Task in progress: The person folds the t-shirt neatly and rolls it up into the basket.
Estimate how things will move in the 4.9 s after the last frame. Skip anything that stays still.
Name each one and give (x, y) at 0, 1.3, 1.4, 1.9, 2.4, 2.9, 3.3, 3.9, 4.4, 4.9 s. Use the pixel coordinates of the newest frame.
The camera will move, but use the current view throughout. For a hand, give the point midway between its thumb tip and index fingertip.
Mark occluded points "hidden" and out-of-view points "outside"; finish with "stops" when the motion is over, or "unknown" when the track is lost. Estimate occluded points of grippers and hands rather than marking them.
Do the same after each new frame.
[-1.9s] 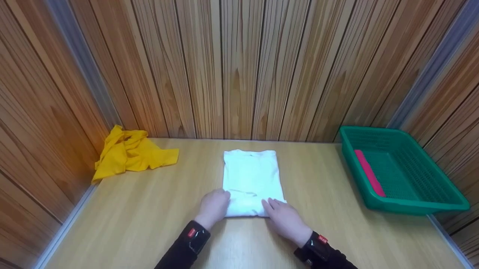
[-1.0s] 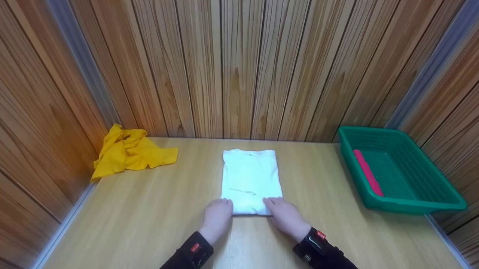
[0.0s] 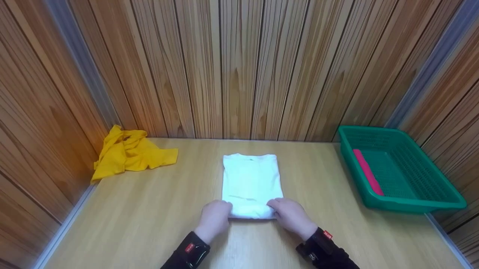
left hand: (227, 218) (228, 206) (228, 206) (228, 206) (229, 206) (234, 202) (234, 208) (234, 210) (232, 221) (233, 214)
right hand: (275, 209) (275, 202) (275, 201) (265, 202) (268, 210) (270, 207) (271, 206) (269, 206) (272, 216) (273, 212)

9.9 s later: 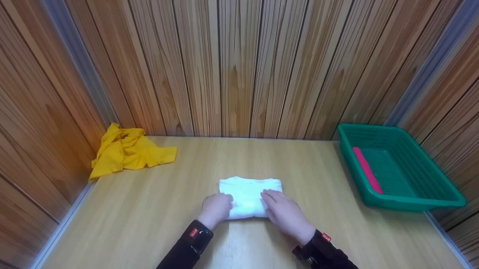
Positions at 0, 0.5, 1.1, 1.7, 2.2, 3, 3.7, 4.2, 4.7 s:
left hand: (233, 208) (233, 206) (236, 208) (236, 211) (233, 219) (236, 207) (237, 206) stops
right hand: (268, 202) (265, 211) (266, 208) (265, 209) (266, 214) (265, 205) stops

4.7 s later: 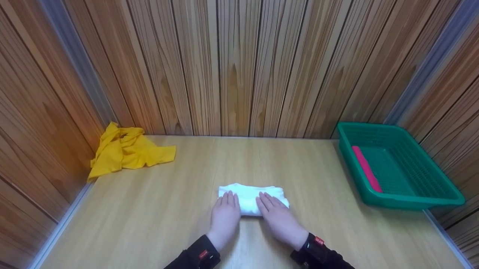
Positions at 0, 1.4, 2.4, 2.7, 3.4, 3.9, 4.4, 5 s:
left hand: (238, 201) (234, 215) (237, 195) (238, 195) (238, 196) (238, 195) (239, 196) (235, 198)
right hand: (267, 206) (266, 210) (267, 197) (266, 195) (254, 195) (256, 203) (258, 205) (264, 212)

